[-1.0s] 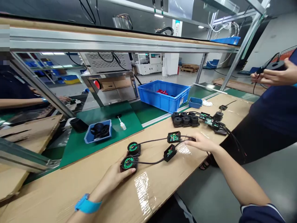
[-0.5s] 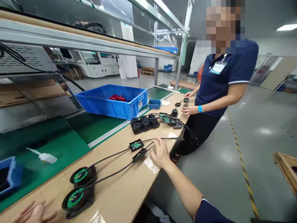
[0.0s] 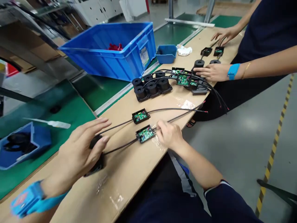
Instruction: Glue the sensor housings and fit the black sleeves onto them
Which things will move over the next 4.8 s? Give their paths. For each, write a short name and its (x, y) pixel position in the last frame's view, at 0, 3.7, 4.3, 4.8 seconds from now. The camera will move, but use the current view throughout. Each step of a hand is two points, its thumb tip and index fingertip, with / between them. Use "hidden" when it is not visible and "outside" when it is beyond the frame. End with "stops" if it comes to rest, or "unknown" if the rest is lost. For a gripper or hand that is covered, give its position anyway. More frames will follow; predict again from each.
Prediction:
left hand: (106, 136)/(108, 124) (31, 142)/(25, 139) (7, 146)/(1, 144) (66, 189)/(65, 186)

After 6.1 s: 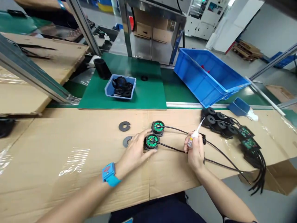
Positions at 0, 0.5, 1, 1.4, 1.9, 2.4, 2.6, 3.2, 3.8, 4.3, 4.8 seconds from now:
black sensor housing with cable and circuit box: (151, 142) (155, 150) (152, 156) (151, 158) (152, 162) (151, 162) (151, 162) (152, 162) (152, 161) (155, 162) (159, 163)
small white glue bottle: (193, 138) (188, 132) (187, 124) (188, 137) (186, 153) (183, 152) (182, 153) (181, 154) (180, 156) (184, 143) (178, 145)
left hand: (155, 149)/(153, 134) (160, 160)/(155, 154) (156, 160)/(153, 149) (153, 162)/(148, 154) (155, 165)/(148, 165) (155, 165)/(148, 165) (155, 165)/(148, 166) (154, 166)/(147, 167) (158, 166)/(147, 162) (157, 170)/(152, 152) (160, 172)/(155, 155)
right hand: (196, 137)/(190, 135) (186, 131)/(183, 129) (194, 120)/(187, 127) (192, 129)/(185, 135) (179, 154)/(180, 150) (175, 155)/(176, 151) (173, 156)/(176, 152) (170, 158)/(174, 154) (167, 159)/(173, 156) (182, 141)/(180, 144) (169, 145)/(175, 149)

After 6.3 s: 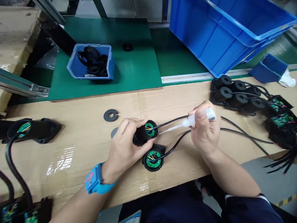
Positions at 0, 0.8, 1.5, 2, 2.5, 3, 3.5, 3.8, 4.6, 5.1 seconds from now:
black sensor housing with cable and circuit box: (146, 132) (147, 134) (147, 134) (160, 128) (162, 130) (162, 130) (156, 124) stops
small white glue bottle: (201, 118) (188, 131) (190, 134) (194, 112) (192, 114) (195, 111) (188, 94) (159, 81) (147, 72) (147, 72)
black slotted ring sleeve: (114, 133) (114, 133) (114, 133) (114, 133) (114, 133) (114, 133) (114, 133) (118, 135) (139, 160) (146, 160)
left hand: (151, 134)/(148, 122) (149, 137)/(154, 123) (151, 136)/(153, 121) (165, 138)/(161, 116) (165, 142)/(164, 117) (166, 141)/(163, 117) (134, 130)/(132, 118) (120, 140)/(117, 138) (152, 186)/(136, 168) (161, 164)/(147, 167)
right hand: (197, 110)/(193, 118) (171, 133)/(180, 130) (172, 137)/(181, 133) (187, 104)/(188, 112) (178, 111)/(185, 117) (186, 103)/(189, 113) (187, 92)/(184, 92) (152, 79)/(157, 75) (171, 157)/(171, 150) (171, 155)/(177, 154)

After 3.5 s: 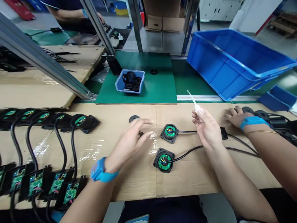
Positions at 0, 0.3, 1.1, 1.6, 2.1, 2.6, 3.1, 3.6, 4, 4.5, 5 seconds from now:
small white glue bottle: (199, 111) (176, 98) (167, 91) stops
black slotted ring sleeve: (140, 135) (139, 137) (156, 157) (159, 160) (144, 160) (148, 164) (169, 157) (169, 156) (168, 158) stops
left hand: (154, 133)/(153, 124) (140, 141)/(137, 138) (164, 179)/(153, 163) (171, 167)/(160, 165) (146, 168)/(146, 162) (150, 173)/(148, 157) (171, 171)/(174, 151) (171, 167)/(174, 150) (165, 168)/(171, 158) (172, 172)/(172, 151) (160, 154)/(165, 137)
right hand: (199, 110)/(196, 109) (171, 97)/(174, 94) (182, 159)/(182, 154) (182, 159)/(186, 160) (182, 158)/(186, 159) (182, 157)/(187, 159) (182, 157)/(187, 159) (183, 159)/(187, 158) (171, 177)/(172, 163) (172, 172)/(173, 162) (174, 174)/(173, 162)

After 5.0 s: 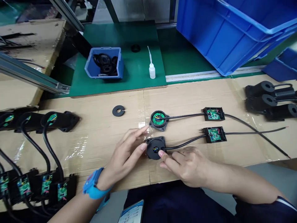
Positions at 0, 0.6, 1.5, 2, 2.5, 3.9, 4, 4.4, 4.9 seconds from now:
black slotted ring sleeve: (119, 111) (119, 111) (152, 101) (151, 114) (151, 115) (156, 121) (156, 121) (156, 122) (156, 126)
left hand: (146, 146)/(150, 127) (149, 139)/(151, 131) (149, 106)/(152, 99) (152, 120)/(151, 108) (153, 122)/(152, 107) (162, 129)/(160, 114) (162, 129)/(161, 114) (161, 130)/(162, 116) (154, 126)/(161, 117)
right hand: (162, 165)/(162, 153) (166, 164)/(161, 154) (163, 161)/(160, 152) (164, 161)/(160, 151) (173, 123)/(170, 114) (172, 124)/(175, 128) (171, 124)/(176, 128) (161, 141)/(162, 125) (163, 133)/(162, 130)

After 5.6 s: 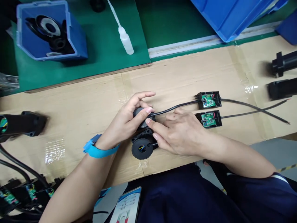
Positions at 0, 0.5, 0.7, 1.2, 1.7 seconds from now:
left hand: (153, 110)/(154, 94) (149, 109)/(150, 93) (140, 112)/(145, 97) (133, 119)/(141, 107) (134, 120)/(144, 108)
right hand: (154, 132)/(150, 120) (149, 148)/(146, 125) (149, 154)/(145, 125) (149, 158)/(147, 126) (151, 154)/(147, 133)

